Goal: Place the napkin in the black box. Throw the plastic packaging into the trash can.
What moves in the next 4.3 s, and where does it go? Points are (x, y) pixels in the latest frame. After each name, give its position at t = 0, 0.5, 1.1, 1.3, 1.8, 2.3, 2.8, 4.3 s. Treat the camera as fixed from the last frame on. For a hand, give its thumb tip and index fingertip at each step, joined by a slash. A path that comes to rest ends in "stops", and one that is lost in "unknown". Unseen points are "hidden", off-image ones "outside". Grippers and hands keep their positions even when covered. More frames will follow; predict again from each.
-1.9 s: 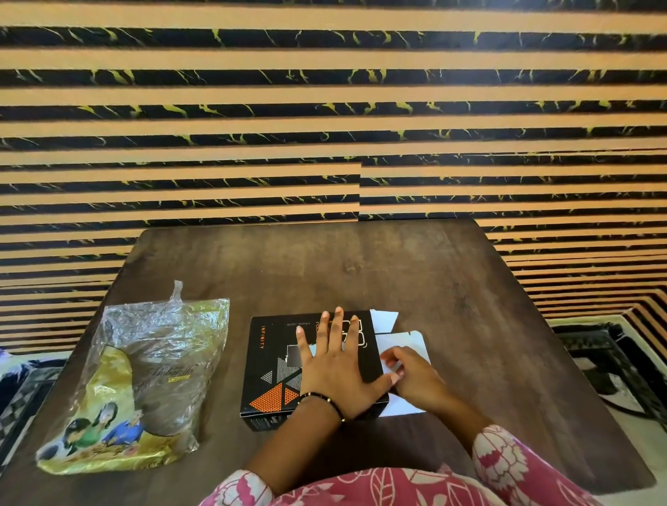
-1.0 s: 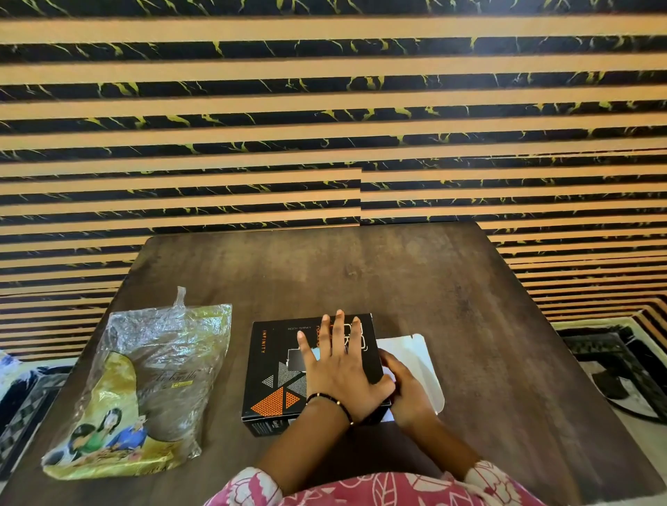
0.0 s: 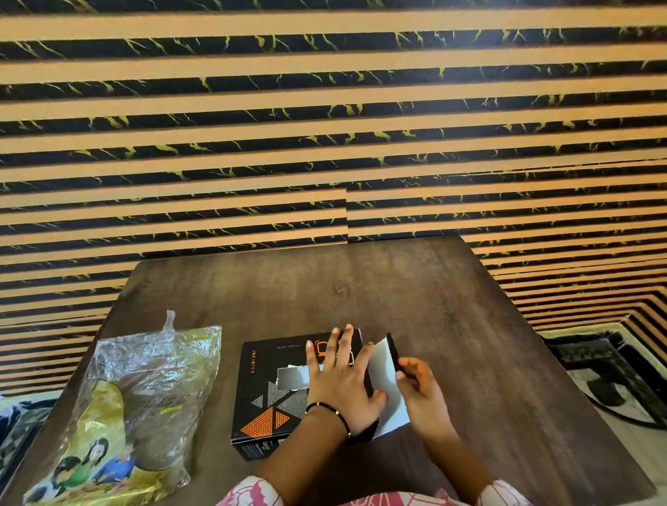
black cardboard box with orange triangles: (302, 390) (303, 392) (303, 392) (303, 391) (306, 386) (320, 324) (314, 253) (319, 248)
clear and gold plastic packaging: (135, 417) (135, 417) (135, 417) (135, 417) (135, 417) (135, 417) (135, 417) (177, 409)
left hand: (381, 387)/(371, 337) (383, 379)/(360, 326) (377, 367)/(358, 325) (376, 366)/(358, 325) (299, 385)/(289, 347) (321, 328)/(305, 304) (319, 252)/(307, 233) (296, 372)/(257, 360)
right hand: (397, 376)/(396, 362) (384, 385)/(383, 350) (371, 393)/(363, 363) (370, 395)/(360, 368) (327, 395)/(338, 348) (343, 328)/(349, 296) (336, 253)/(341, 232) (361, 386)/(348, 377)

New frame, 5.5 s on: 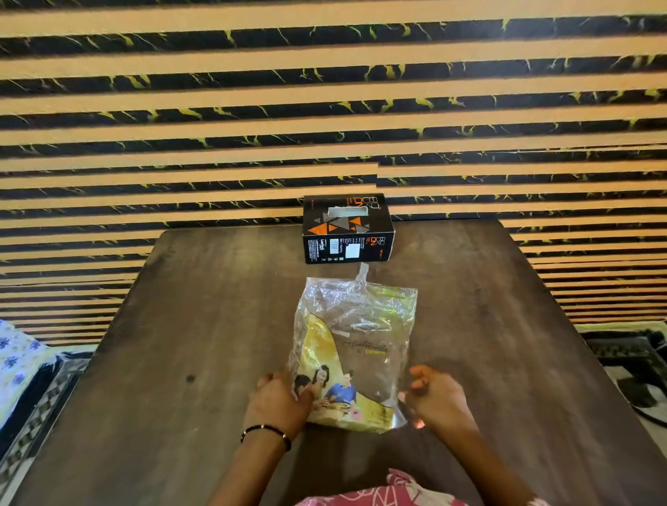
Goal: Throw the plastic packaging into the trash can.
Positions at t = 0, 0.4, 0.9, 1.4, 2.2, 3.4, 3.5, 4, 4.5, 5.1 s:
clear and gold plastic packaging: (352, 353) (354, 344) (348, 342) (355, 356) (366, 361) (521, 452) (566, 482) outside outside outside
left hand: (311, 384)/(292, 377) (357, 402)/(346, 376) (337, 389)/(329, 350) (352, 383)/(352, 375) (354, 390)/(360, 375) (570, 492)/(569, 454) outside/(653, 505) outside outside outside
right hand: (405, 393)/(404, 378) (360, 412)/(351, 389) (367, 400)/(371, 343) (354, 408)/(350, 340) (363, 385)/(373, 325) (590, 491)/(597, 486) outside outside outside outside

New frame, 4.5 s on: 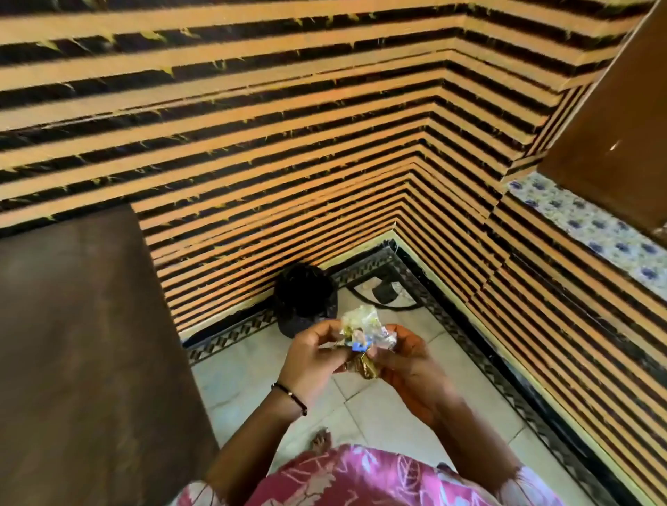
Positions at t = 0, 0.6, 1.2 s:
clear and gold plastic packaging: (364, 338) (328, 243) (329, 246)
left hand: (357, 349)/(359, 334) (317, 259)/(303, 244) (302, 260)/(287, 267)
right hand: (362, 352)/(363, 338) (332, 251)/(327, 246) (333, 246)/(335, 242)

